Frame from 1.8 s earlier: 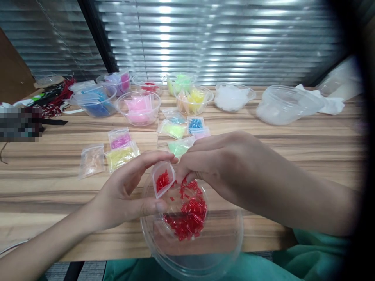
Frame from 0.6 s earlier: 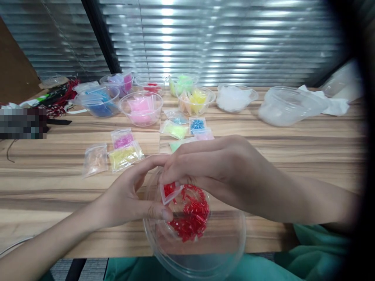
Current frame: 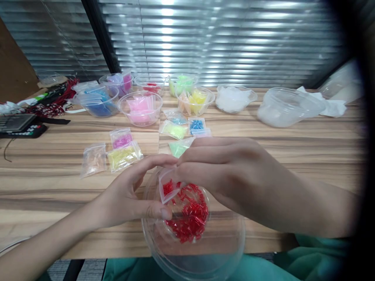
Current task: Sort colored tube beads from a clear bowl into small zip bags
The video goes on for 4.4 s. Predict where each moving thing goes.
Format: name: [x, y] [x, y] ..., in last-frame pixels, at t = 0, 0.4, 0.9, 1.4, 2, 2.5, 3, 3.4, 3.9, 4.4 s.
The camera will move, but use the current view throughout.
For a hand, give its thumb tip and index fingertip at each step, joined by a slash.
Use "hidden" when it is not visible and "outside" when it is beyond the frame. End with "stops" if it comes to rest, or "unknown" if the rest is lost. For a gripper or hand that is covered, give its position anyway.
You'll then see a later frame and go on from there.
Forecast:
small clear zip bag with red beads: [169, 187] [170, 189] [171, 189] [170, 190] [168, 191] [171, 192] [167, 197] stops
right hand: [184, 172]/[183, 190] [187, 172]/[173, 188] [178, 168]/[163, 181] [188, 176]/[161, 184] [181, 186]/[182, 195] [188, 171]/[160, 182] [167, 184]/[153, 193] [173, 192]/[162, 203] [174, 183]/[157, 198] [176, 179]/[156, 197]

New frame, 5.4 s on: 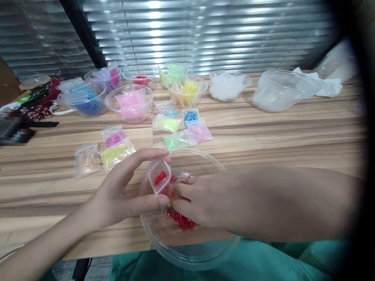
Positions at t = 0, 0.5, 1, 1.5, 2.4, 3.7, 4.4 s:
small clear zip bag with red beads: [160, 177] [160, 176] [156, 179] [158, 184] [165, 190] [165, 193] [162, 192]
left hand: [162, 197]/[165, 155] [161, 196]/[164, 154] [154, 198]/[155, 150] [155, 207]/[158, 158] [162, 213]/[162, 157] [161, 209]/[161, 149] [161, 209]/[161, 148]

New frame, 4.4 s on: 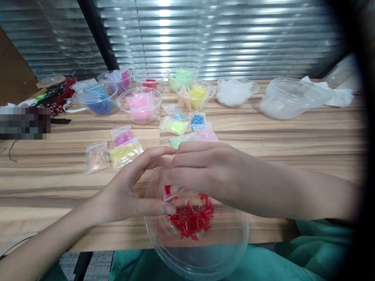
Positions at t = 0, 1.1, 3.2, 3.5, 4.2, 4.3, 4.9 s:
small clear zip bag with red beads: [169, 192] [170, 193] [166, 175] [166, 178] [169, 186] [170, 187] [170, 194]
pinch of red tube beads: hidden hidden hidden [191, 174] [186, 170] [189, 166] hidden
left hand: [167, 208]/[170, 149] [167, 214]/[170, 152] [167, 193]/[168, 148] [165, 196]/[167, 149] [165, 205]/[169, 154] [164, 207]/[168, 155] [164, 211]/[169, 159]
right hand: [169, 192]/[163, 191] [178, 182]/[168, 194] unknown

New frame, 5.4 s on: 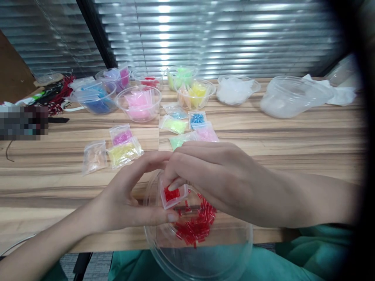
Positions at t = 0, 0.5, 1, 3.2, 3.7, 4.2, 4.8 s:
small clear zip bag with red beads: [172, 194] [171, 195] [166, 189] [164, 182] [166, 182] [161, 174] [166, 190]
large clear bowl of red tube beads: [197, 225] [197, 225] [196, 234] [198, 230] [193, 225] [187, 218] [187, 219]
left hand: [169, 210]/[176, 161] [168, 213]/[172, 156] [165, 212]/[168, 154] [165, 192]/[178, 154] [168, 197]/[179, 156] [159, 190]/[167, 149] [159, 212]/[169, 157]
right hand: [175, 185]/[166, 197] [175, 181]/[172, 194] [184, 193]/[188, 208] [192, 226]/[184, 224] unknown

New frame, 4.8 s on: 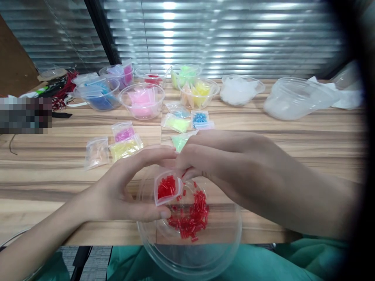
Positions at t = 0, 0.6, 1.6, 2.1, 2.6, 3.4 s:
right hand: [194, 170]/[179, 184] [182, 185]/[186, 202] [178, 192]/[162, 196] unknown

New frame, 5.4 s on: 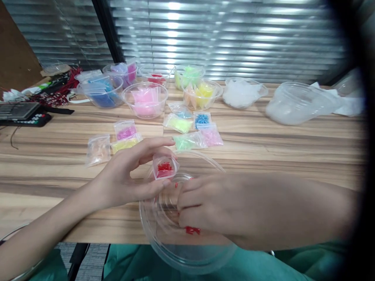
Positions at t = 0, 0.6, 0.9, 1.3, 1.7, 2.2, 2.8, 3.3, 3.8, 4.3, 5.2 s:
small clear zip bag with red beads: [165, 169] [166, 169] [167, 169] [161, 167] [162, 169] [163, 172] [163, 174] [163, 174] [163, 172] [165, 175] [166, 187]
large clear bowl of red tube beads: hidden [193, 213] [193, 214] [184, 205] [185, 205] [185, 205] [185, 205] [185, 205] [185, 205] [185, 205] [187, 221]
pinch of red tube beads: hidden hidden hidden hidden [183, 174] [181, 171] [185, 167] [187, 173] [187, 172] [181, 161] [166, 178]
left hand: [164, 179]/[178, 145] [167, 181]/[181, 144] [168, 181]/[181, 144] [163, 179]/[174, 139] [162, 190]/[172, 141] [164, 198]/[171, 138] [166, 196]/[174, 143] [163, 197]/[174, 145] [167, 195]/[176, 143] [167, 195]/[177, 143] [163, 213]/[177, 148]

